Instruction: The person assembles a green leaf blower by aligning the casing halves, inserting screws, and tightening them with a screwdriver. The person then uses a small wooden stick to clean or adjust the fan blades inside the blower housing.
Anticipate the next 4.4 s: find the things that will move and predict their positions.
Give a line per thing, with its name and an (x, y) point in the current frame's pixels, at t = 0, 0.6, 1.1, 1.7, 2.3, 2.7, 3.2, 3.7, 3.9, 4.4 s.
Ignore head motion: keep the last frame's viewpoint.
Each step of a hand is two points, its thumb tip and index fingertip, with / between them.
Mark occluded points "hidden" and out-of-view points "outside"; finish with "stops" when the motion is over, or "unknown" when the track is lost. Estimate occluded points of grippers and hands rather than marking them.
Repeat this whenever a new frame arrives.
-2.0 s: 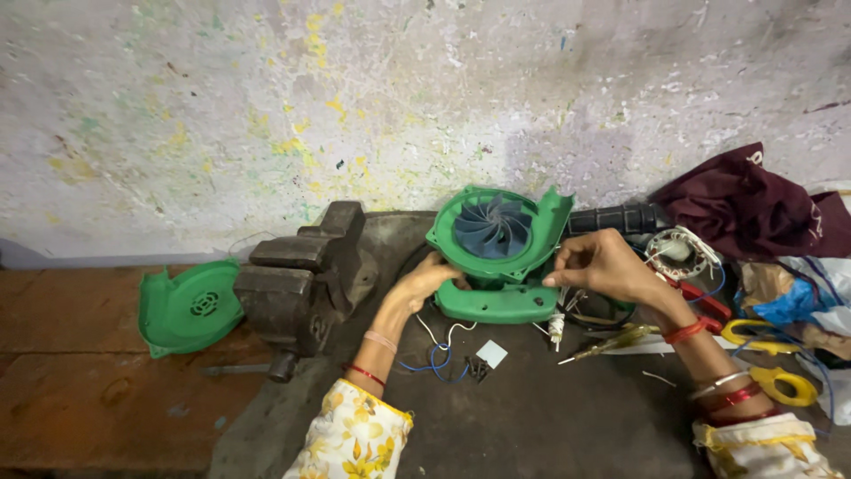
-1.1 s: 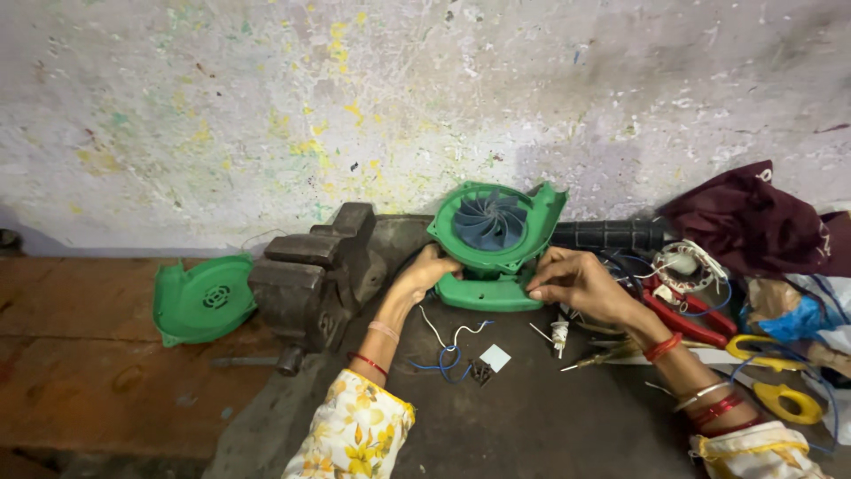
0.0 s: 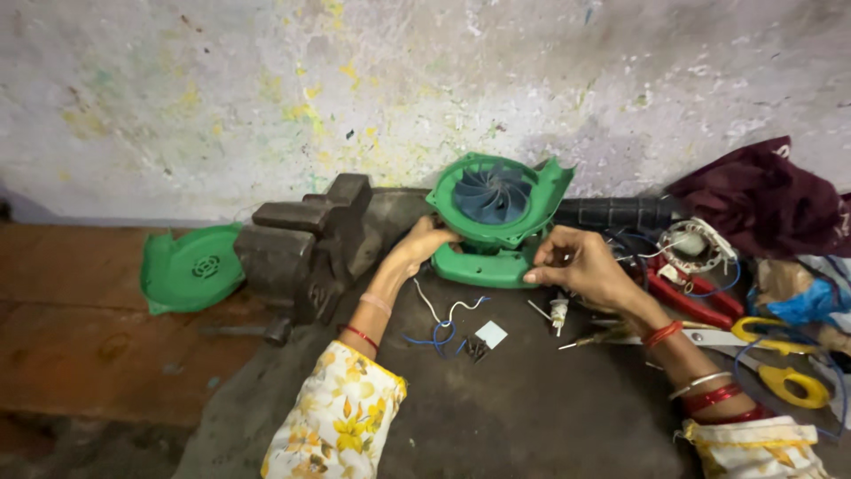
left hand: (459, 237)/(463, 232) (461, 237)/(464, 231) (460, 236)/(460, 243) (458, 235)/(458, 246) (459, 235)/(463, 232) (458, 234)/(460, 229) (462, 228)/(457, 214) (458, 234)/(449, 220) (458, 235)/(442, 214) (444, 219)/(421, 192)
right hand: (531, 276)/(540, 265) (536, 270)/(527, 266) (539, 269)/(532, 265) (538, 285)/(528, 261) (534, 269)/(525, 256) (530, 267)/(547, 267) (532, 270)/(529, 262) (525, 269)/(535, 265) (527, 270)/(533, 267) (560, 232)/(567, 233)

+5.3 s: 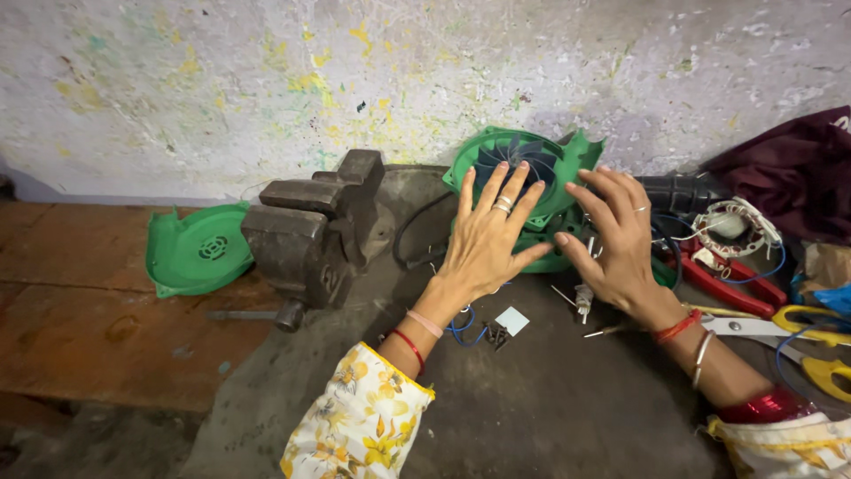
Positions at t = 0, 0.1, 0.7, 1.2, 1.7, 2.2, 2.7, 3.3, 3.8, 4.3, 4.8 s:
small black screw: hidden hidden hidden (496, 346) (523, 285) (515, 247) (499, 251) (498, 256) (498, 257) (501, 256) (505, 250)
left hand: (549, 246)/(538, 182) (549, 244)/(539, 181) (540, 236)/(538, 183) (541, 238)/(536, 186) (528, 223)/(524, 178) (472, 182)/(464, 166) (488, 193)/(485, 171) (486, 193)/(484, 176) (486, 192)/(484, 177) (486, 192)/(484, 176) (477, 188)/(481, 172)
right hand: (558, 236)/(571, 184) (554, 243)/(563, 196) (527, 291)/(526, 286) (501, 355)/(497, 343) (539, 286)/(527, 284) (533, 250)/(520, 240) (515, 255)/(501, 245) (521, 261)/(499, 253) (501, 260)/(501, 252) (505, 256)/(503, 252) (509, 255)/(507, 246)

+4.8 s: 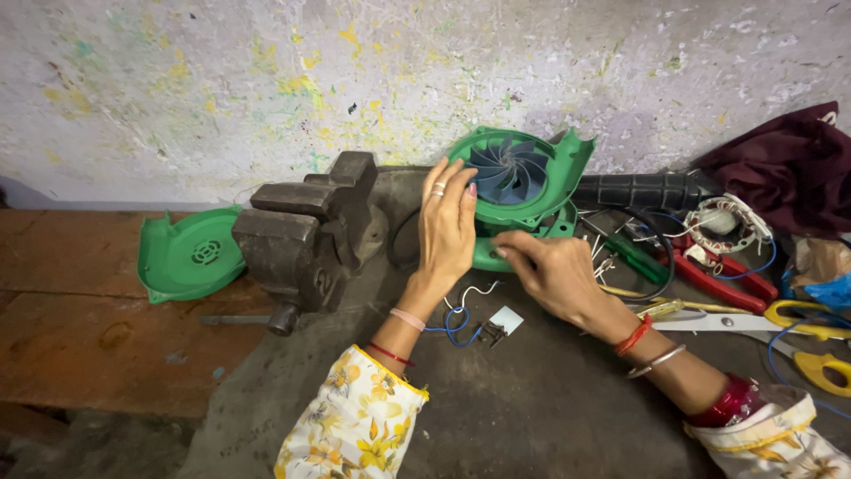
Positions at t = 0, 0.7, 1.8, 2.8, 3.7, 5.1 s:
small black screw: (495, 247) (496, 252) (492, 257) (508, 265) stops
left hand: (469, 187)/(474, 172) (425, 169)/(434, 153) (449, 205)/(458, 196) (453, 204)/(456, 201) (467, 220)/(469, 207) (467, 213)/(472, 223)
right hand: (503, 254)/(500, 245) (502, 257)/(504, 253) (489, 266)/(502, 255) (502, 343)/(501, 333) (511, 331)/(497, 325) (487, 336)/(482, 325)

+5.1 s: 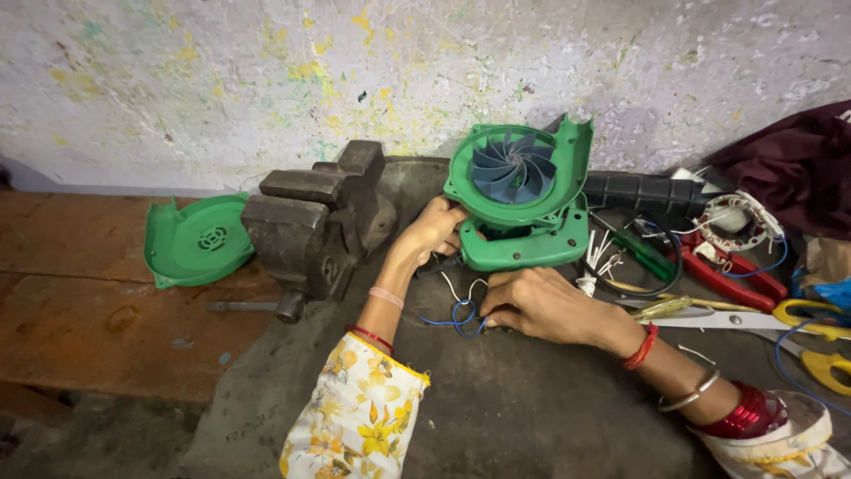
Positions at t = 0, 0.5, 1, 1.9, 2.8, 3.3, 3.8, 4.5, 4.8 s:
yellow translucent screwdriver: (660, 309) (660, 309) (660, 309) hidden hidden hidden hidden (638, 305) (561, 183)
small black screw: hidden (483, 315) (485, 314) (447, 222) (448, 220) hidden hidden (464, 229) (464, 229)
left hand: (473, 205)/(478, 215) (472, 205)/(477, 211) (472, 204)/(476, 214) (457, 217)/(463, 200) (460, 212)/(459, 207) (473, 223)/(470, 206) (475, 225)/(473, 213) (459, 212)/(458, 204) (450, 205)/(452, 208)
right hand: (491, 326)/(487, 316) (493, 315)/(488, 311) (497, 322)/(490, 314) (470, 234)/(450, 220) (492, 223)/(451, 215) (607, 176)/(598, 163) (629, 261)/(623, 257) (650, 311)/(633, 302) (565, 195)/(559, 173)

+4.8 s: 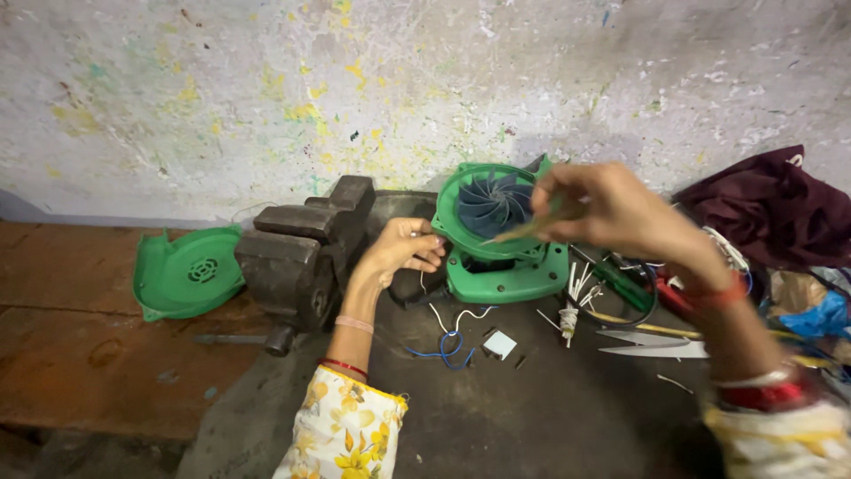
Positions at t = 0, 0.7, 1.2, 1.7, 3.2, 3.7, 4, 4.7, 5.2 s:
yellow translucent screwdriver: (539, 224) (462, 227) (460, 230) (462, 231) (458, 228) (457, 232) (457, 229) (456, 224) (459, 222)
left hand: (440, 238)/(442, 241) (443, 261)/(451, 253) (444, 259)/(452, 251) (445, 258)/(454, 251) (453, 257)/(454, 250) (451, 257)/(450, 251) (450, 243)/(446, 226) (459, 236)/(457, 232) (457, 240)/(457, 235)
right hand: (545, 232)/(539, 212) (461, 222)/(459, 206) (460, 223)/(456, 204) (461, 222)/(457, 203) (446, 227)/(447, 195) (446, 222)/(455, 198) (445, 214)/(460, 194) (448, 218)/(450, 185) (450, 223)/(442, 195)

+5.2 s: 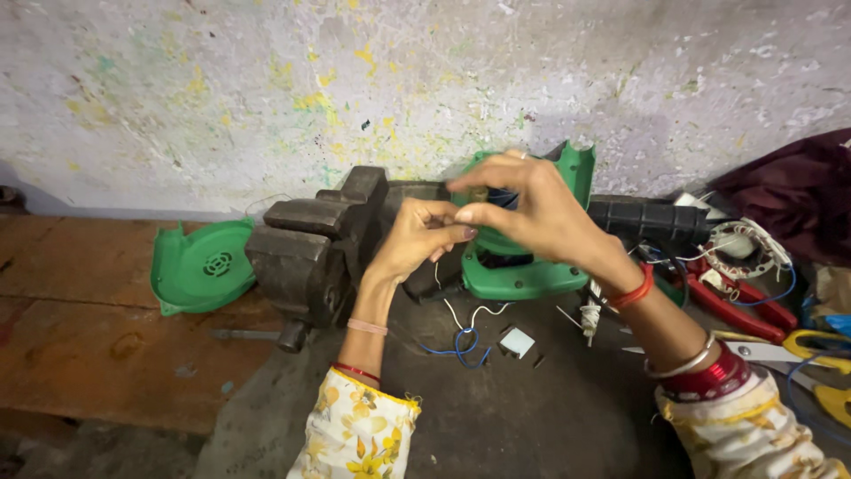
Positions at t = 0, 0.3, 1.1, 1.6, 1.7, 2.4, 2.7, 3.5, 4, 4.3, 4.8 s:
right hand: (464, 217)/(455, 188) (472, 215)/(472, 189) (474, 215)/(450, 183) (477, 207)/(459, 171) (480, 205)/(460, 191) (474, 203)/(471, 183) (471, 204)/(454, 185) (473, 206)/(468, 191) (468, 208)/(453, 193) (468, 221)/(466, 199) (476, 206)/(457, 188)

